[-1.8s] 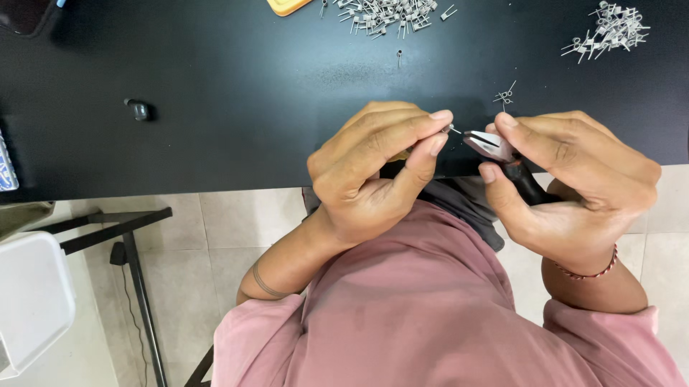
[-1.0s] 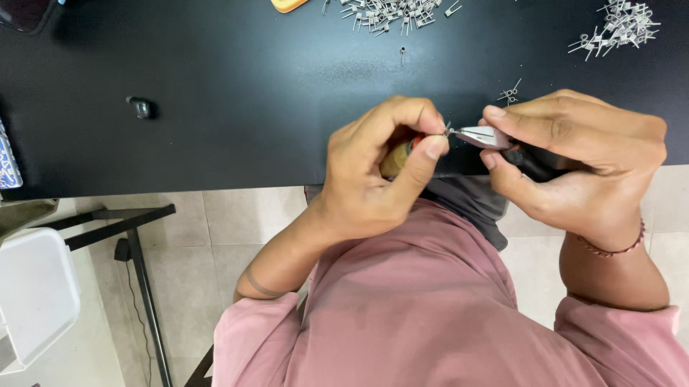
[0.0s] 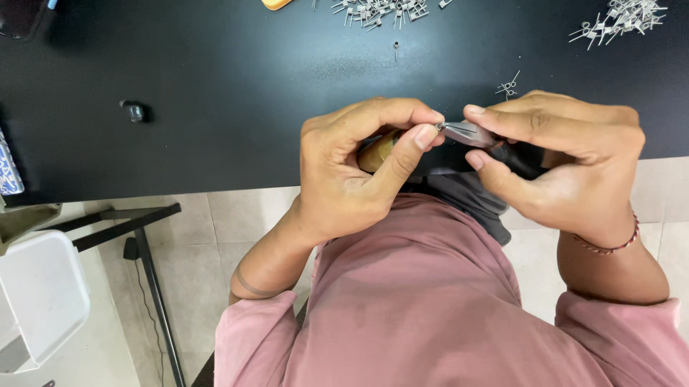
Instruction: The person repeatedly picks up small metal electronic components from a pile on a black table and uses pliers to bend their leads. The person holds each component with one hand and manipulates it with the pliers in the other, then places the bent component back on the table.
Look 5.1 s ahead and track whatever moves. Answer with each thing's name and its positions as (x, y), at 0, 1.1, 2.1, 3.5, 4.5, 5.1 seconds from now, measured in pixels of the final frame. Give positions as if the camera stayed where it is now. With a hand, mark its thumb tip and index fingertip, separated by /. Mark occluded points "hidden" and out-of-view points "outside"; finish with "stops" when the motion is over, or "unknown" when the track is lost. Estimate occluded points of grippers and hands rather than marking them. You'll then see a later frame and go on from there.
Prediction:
black-handled needle-nose pliers: (497, 144) (493, 115) (475, 162) (470, 159) (576, 105) (593, 102)
yellow-handled awl with red collar: (390, 145) (377, 139) (376, 126) (381, 120) (367, 89) (450, 136)
left hand: (427, 129)/(434, 120) (436, 134)/(447, 121) (416, 123)/(428, 118) (420, 115)/(435, 110) (369, 100)/(407, 49) (464, 136)/(485, 89)
right hand: (464, 144)/(474, 114) (460, 136)/(475, 107) (472, 143)/(476, 126) (460, 143)/(477, 125) (556, 111)/(553, 103) (530, 89)/(540, 89)

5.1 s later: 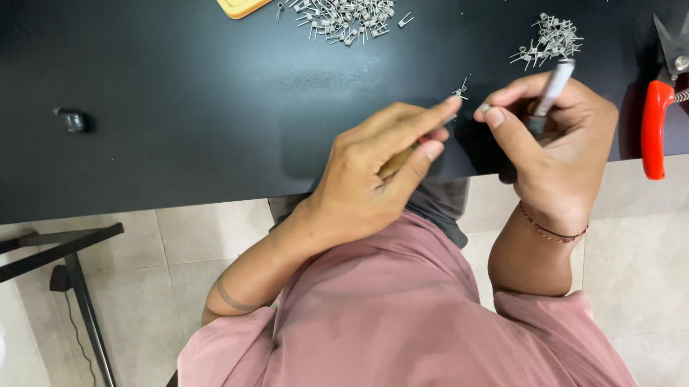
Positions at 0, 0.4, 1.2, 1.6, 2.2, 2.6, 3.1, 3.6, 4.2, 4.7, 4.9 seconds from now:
black-handled needle-nose pliers: (538, 114) (516, 125) (451, 133) (453, 133) (460, 138) (461, 132) (464, 133) (466, 138) (459, 139) (465, 154) (485, 170)
yellow-handled awl with red collar: (420, 143) (423, 142) (372, 120) (375, 106) (377, 137) (382, 112) (384, 126) (387, 140) (369, 140) hidden hidden
small metal coil with two leads: (484, 109) (458, 117) (408, 86) (402, 79) (408, 100) (412, 89) (421, 95) (420, 109) (416, 112) (417, 121) (426, 141)
left hand: (433, 143)/(451, 100) (441, 149)/(454, 107) (396, 108)/(399, 79) (388, 92)/(392, 77) (385, 115)/(407, 99) (402, 110)/(406, 88) (407, 110)/(414, 96) (399, 123)/(415, 106) (403, 120)/(421, 110) (404, 120)/(410, 111) (408, 146)/(416, 130)
right hand: (486, 102)/(494, 102) (461, 109)/(467, 111) (431, 134)/(435, 102) (438, 134)/(438, 106) (438, 141)/(440, 116) (443, 134)/(440, 108) (445, 136)/(443, 110) (445, 138)/(444, 114) (442, 141)/(439, 116) (447, 154)/(453, 121) (460, 158)/(476, 133)

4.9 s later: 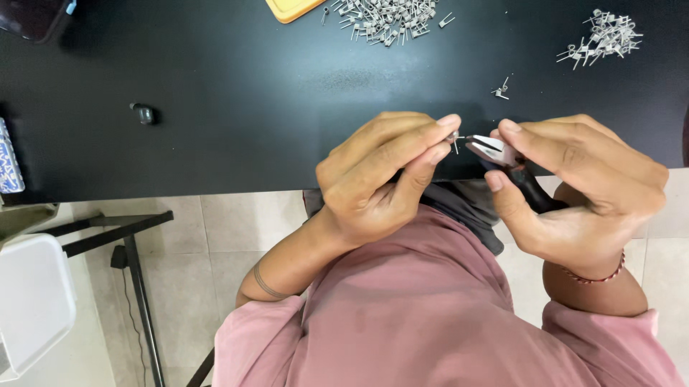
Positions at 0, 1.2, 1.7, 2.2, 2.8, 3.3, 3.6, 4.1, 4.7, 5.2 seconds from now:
black-handled needle-nose pliers: (518, 169) (516, 158) (524, 159) (498, 151) (494, 142) (490, 117) (497, 128) (472, 169) (475, 167) (468, 172)
yellow-handled awl with red collar: hidden (417, 153) (413, 174) (391, 150) (390, 142) (401, 141) (380, 147) (365, 141) (372, 139) (367, 140)
small metal coil with two leads: (454, 137) (452, 141) (447, 143) (439, 129) (441, 120) (453, 120) (462, 140) (427, 134) stops
left hand: (436, 141)/(444, 125) (445, 146)/(439, 142) (433, 148)/(442, 119) (430, 134)/(433, 123) (432, 126)/(440, 119) (442, 128)/(448, 106) (450, 141)/(459, 129) (418, 129)/(417, 124) (421, 126)/(428, 125) (420, 128)/(424, 121)
right hand: (492, 157)/(509, 132) (485, 146)/(501, 128) (491, 162)/(498, 131) (466, 154)/(480, 122) (472, 145)/(473, 113) (455, 123)/(479, 110) (468, 143)/(481, 120) (456, 156)/(473, 138) (469, 148)/(471, 133) (457, 154)/(465, 138)

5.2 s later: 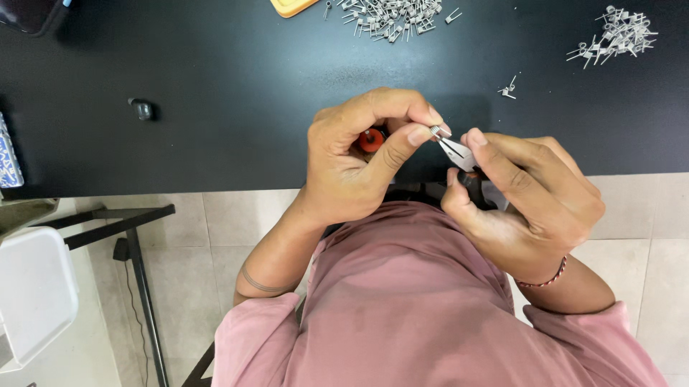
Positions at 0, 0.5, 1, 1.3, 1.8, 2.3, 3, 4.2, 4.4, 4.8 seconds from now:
black-handled needle-nose pliers: (474, 174) (484, 173) (500, 171) (521, 152) (542, 108) (583, 109) (496, 132) (494, 126) (495, 127) (500, 127)
yellow-handled awl with red collar: (370, 141) (379, 137) (372, 133) (353, 102) (368, 88) (443, 139) (405, 112) (411, 98) (405, 97) (415, 108)
small metal coil with two leads: (436, 131) (443, 131) (441, 116) hidden hidden hidden hidden hidden hidden hidden
small metal coil with two leads: (505, 92) (505, 92) (505, 92) (505, 92) (505, 92) (522, 101) (442, 85) (435, 71) (435, 78) (444, 83)
left hand: (426, 129)/(430, 122) (435, 127)/(441, 123) (430, 116)/(435, 109) (391, 74)/(364, 3) (386, 82)/(389, 34) (461, 142)/(483, 99) (435, 108)/(443, 81) (419, 84)/(431, 69) (424, 98)/(429, 74) (434, 98)/(439, 80)
right hand: (463, 154)/(472, 139) (467, 159)/(487, 141) (486, 159)/(511, 135) (506, 146)/(534, 114) (518, 97)/(525, 103) (518, 95)/(529, 96) (475, 143)/(482, 110) (472, 124)/(477, 98) (472, 126)/(477, 98) (479, 125)/(480, 98)

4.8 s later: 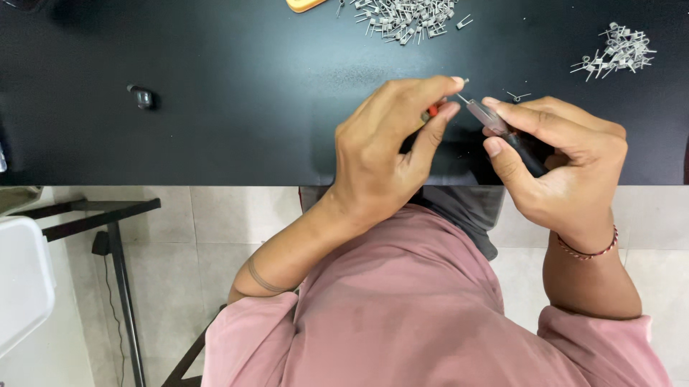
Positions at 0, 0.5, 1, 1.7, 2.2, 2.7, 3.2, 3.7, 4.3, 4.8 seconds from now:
black-handled needle-nose pliers: (508, 134) (509, 135) (508, 135) (506, 141) (502, 143) (531, 180) (527, 179) (537, 182) (534, 182) (533, 175)
yellow-handled awl with red collar: (431, 112) (429, 114) (423, 109) (415, 134) (418, 128) (429, 164) (429, 168) (430, 172) (432, 177) (427, 167)
small metal coil with two leads: (459, 88) (462, 94) (465, 92) (463, 106) (458, 108) (471, 148) (468, 154) (474, 151) (473, 162) (466, 171)
left hand: (449, 103)/(457, 85) (457, 118)/(449, 85) (440, 103)/(460, 93) (448, 116)/(479, 100) (449, 113)/(461, 100) (451, 146)/(461, 137) (452, 148)/(465, 143) (452, 156)/(468, 137) (466, 163)/(470, 150) (459, 176)/(459, 169)
right hand: (488, 131)/(490, 105) (488, 132)/(492, 106) (486, 131)/(490, 107) (484, 137)/(489, 114) (480, 143)/(485, 120) (505, 173)/(524, 137) (500, 172)/(517, 144) (512, 178)/(531, 144) (508, 167)/(525, 150) (495, 166)/(508, 144)

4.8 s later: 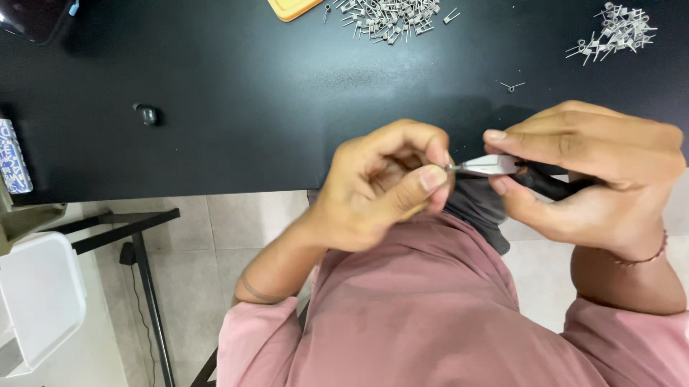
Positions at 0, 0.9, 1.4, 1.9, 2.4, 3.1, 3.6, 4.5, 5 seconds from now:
black-handled needle-nose pliers: (521, 169) (509, 160) (513, 121) (497, 128) (485, 172) (488, 172) (489, 181) (493, 182) (480, 181)
yellow-handled awl with red collar: (408, 168) (401, 151) (393, 149) (385, 152) (378, 145) (386, 145) stops
small metal coil with two leads: (450, 169) (446, 145) (445, 122) (459, 147) (436, 143) (444, 140) (441, 137) (443, 133) (455, 138)
left hand: (439, 175)/(441, 168) (437, 146)/(442, 137) (435, 130)/(444, 123) (447, 148)/(455, 136) (426, 138)/(429, 133) (432, 139)/(433, 130) (430, 134)/(433, 129) (432, 132)/(436, 123) (433, 133)/(442, 131)
right hand: (483, 162)/(494, 139) (476, 155)/(485, 130) (478, 134)/(487, 111) (466, 148)/(477, 122) (466, 154)/(483, 140) (480, 153)/(480, 137) (474, 165)/(492, 150) (477, 168)/(495, 146) (468, 164)/(482, 144)

